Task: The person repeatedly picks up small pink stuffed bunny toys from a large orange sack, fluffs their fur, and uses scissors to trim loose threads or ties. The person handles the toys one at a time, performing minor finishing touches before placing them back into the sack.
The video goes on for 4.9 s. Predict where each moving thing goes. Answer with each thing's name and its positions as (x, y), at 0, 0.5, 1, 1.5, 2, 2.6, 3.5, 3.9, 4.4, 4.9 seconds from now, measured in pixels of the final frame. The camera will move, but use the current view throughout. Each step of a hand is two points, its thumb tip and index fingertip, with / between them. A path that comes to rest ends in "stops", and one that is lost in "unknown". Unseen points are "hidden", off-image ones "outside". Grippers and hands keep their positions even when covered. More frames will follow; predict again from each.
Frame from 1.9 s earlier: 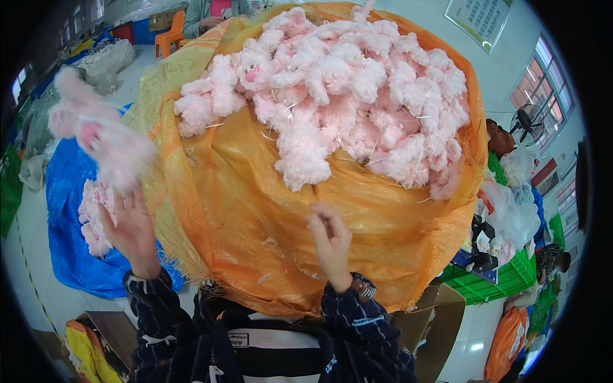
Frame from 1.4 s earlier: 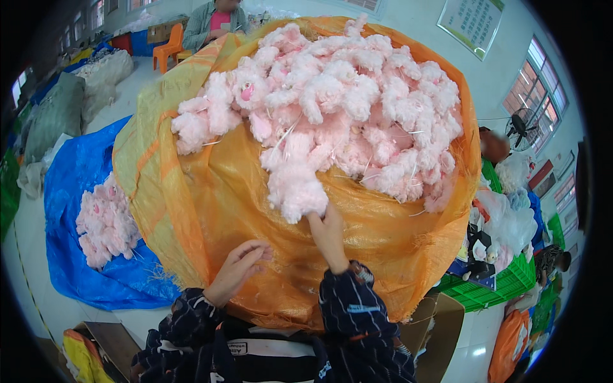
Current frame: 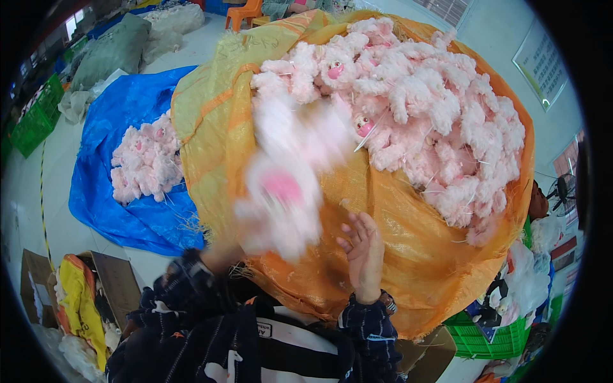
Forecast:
pink plush bunny: (285, 79) (293, 78) (294, 76) (311, 128) (408, 194) (418, 214) (479, 274) (451, 226) (408, 222) (387, 224)
pink plush bunny: hidden hidden hidden hidden hidden hidden (452, 215) (386, 180) (377, 142) (369, 137)
left hand: (266, 217)/(277, 201) (290, 84)/(281, 58) (295, 96)/(282, 80) (309, 158)/(302, 154) (389, 228)/(388, 223) (397, 241)/(401, 202) (391, 246)/(398, 222) (386, 226)/(395, 204) (358, 160)/(359, 128) (345, 205)/(348, 184)
right hand: (376, 228)/(360, 215) (359, 236)/(345, 235) (348, 238)/(338, 239) (341, 240)/(331, 238) (380, 245)/(385, 228) (409, 236)/(396, 218) (432, 254)/(448, 243) (422, 232)/(438, 226) (407, 248)/(389, 227) (393, 248)/(368, 227)

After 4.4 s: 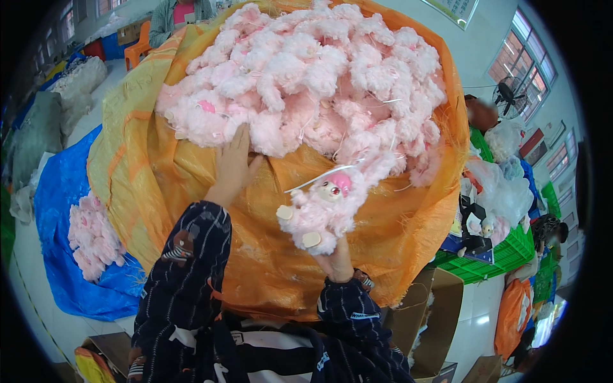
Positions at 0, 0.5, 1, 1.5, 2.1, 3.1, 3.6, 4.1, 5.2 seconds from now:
pink plush bunny: (330, 196) (308, 207) (261, 212) (285, 247) (97, 159) hidden hidden hidden hidden
pink plush bunny: (263, 132) (244, 133) stops
pink plush bunny: hidden hidden hidden hidden hidden (295, 274) (284, 251) (281, 253) (224, 224)
left hand: (259, 156)/(247, 125) (257, 206)/(253, 184) (266, 249)/(274, 237) (276, 284)/(278, 258) (96, 206)/(103, 183) (282, 314)/(294, 261) (289, 270)/(290, 247) (272, 279)/(277, 243) (223, 266)/(221, 235)
right hand: (337, 224)/(313, 209) (322, 229)/(291, 217) (292, 252)/(291, 231) (317, 207)/(297, 207) (325, 185)/(345, 151) (295, 229)/(286, 214) (303, 218)/(293, 217) (308, 222)/(287, 222) (263, 217)/(257, 206)

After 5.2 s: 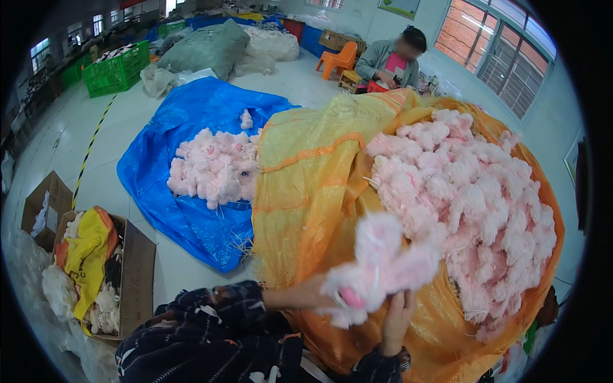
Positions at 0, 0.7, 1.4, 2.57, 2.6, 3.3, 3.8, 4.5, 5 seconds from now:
pink plush bunny: (407, 206) (402, 217) (374, 296) hidden hidden hidden hidden hidden hidden
pink plush bunny: hidden hidden (451, 250) (443, 246) (444, 248) (393, 321) (383, 313) (388, 322) (383, 325)
left hand: (342, 303)/(356, 279) (349, 272)/(354, 271) (356, 328)/(372, 301) (327, 254)/(336, 250) (339, 270)/(345, 265) (360, 326)/(382, 298) (360, 333)/(378, 298) (351, 335)/(367, 299) (353, 335)/(369, 303)
right hand: (398, 291)/(397, 280) (418, 243)/(436, 235) (417, 302)/(406, 291) (432, 249)/(431, 252) (432, 250)/(431, 253) (372, 342)/(366, 328) (402, 301)/(392, 305) (384, 304)/(390, 299) (489, 381)/(490, 376)

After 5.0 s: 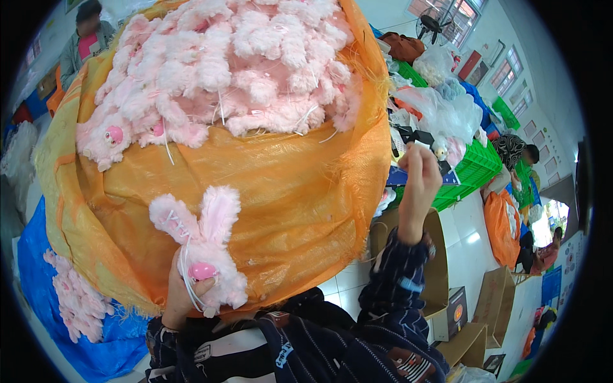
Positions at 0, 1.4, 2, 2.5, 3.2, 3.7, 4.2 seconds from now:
pink plush bunny: (205, 257) (202, 252) (188, 264) (195, 263) (198, 263) (196, 263) hidden
small dark thread scissors: hidden (422, 144) (208, 229) (213, 233) (215, 235) (222, 234) (222, 233)
left hand: (215, 281)/(196, 242) (228, 275)/(205, 237) (214, 284)/(195, 244) (222, 287)/(200, 246) stops
right hand: (412, 153)/(408, 148) (428, 136)/(420, 133) (205, 240)/(195, 224) (212, 242)/(204, 225) (215, 243)/(207, 228) (221, 243)/(214, 227) (222, 242)/(214, 226)

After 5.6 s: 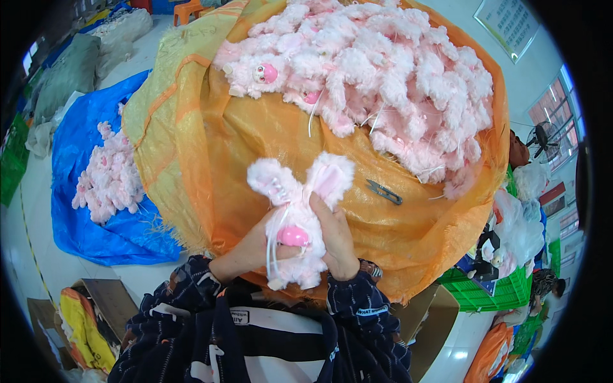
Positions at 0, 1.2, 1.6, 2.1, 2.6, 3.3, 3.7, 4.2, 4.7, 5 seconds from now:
pink plush bunny: (297, 225) (244, 167) (247, 175) (118, 126) hidden hidden hidden hidden hidden hidden
pink plush bunny: (412, 156) (412, 156) (412, 156) (412, 156) (410, 147) (300, 202) (295, 202) (293, 202) (300, 207) (287, 189)
left hand: (300, 251)/(300, 206) (253, 206)/(265, 196) (255, 221)/(261, 204) (138, 159)/(148, 137) (191, 174)/(203, 170) (283, 244)/(286, 214) (282, 242)/(282, 214) (277, 238)/(276, 214) (284, 245)/(285, 217) (275, 227)/(277, 207)
right hand: (317, 195)/(305, 191) (279, 243)/(277, 220) (268, 239)/(275, 230) (307, 185)/(313, 174) (404, 152)/(406, 142) (338, 182)/(328, 169) (324, 181)/(321, 169) (319, 192)/(320, 181) (345, 175)/(342, 169) (367, 175)/(362, 161)

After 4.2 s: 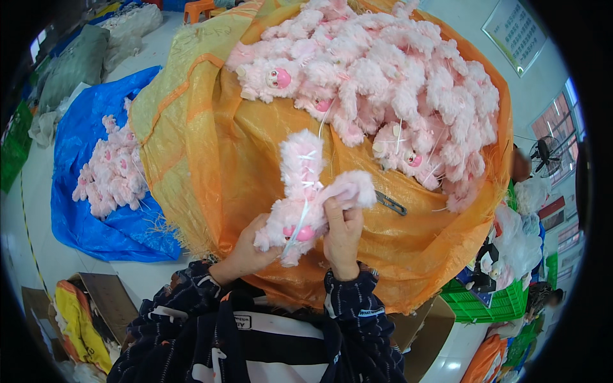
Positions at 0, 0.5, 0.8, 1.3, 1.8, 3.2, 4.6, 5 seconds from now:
pink plush bunny: (303, 211) (309, 216) (297, 197) (267, 187) (263, 178) (259, 181) hidden hidden
pink plush bunny: hidden hidden hidden hidden hidden hidden (415, 155) (316, 227)
left hand: (283, 244)/(282, 220) (289, 252)/(292, 224) (281, 234)/(284, 213) (268, 230)/(278, 214) (271, 217)/(274, 202) (254, 228)/(250, 218) (277, 224)/(272, 185) (292, 268)/(299, 233)
right hand: (328, 201)/(329, 190) (354, 186)/(350, 179) (375, 187)/(371, 173) (302, 231)/(304, 223) (297, 233)/(301, 220) (278, 237)/(287, 233) (472, 168)/(470, 155) (358, 193)/(342, 184)

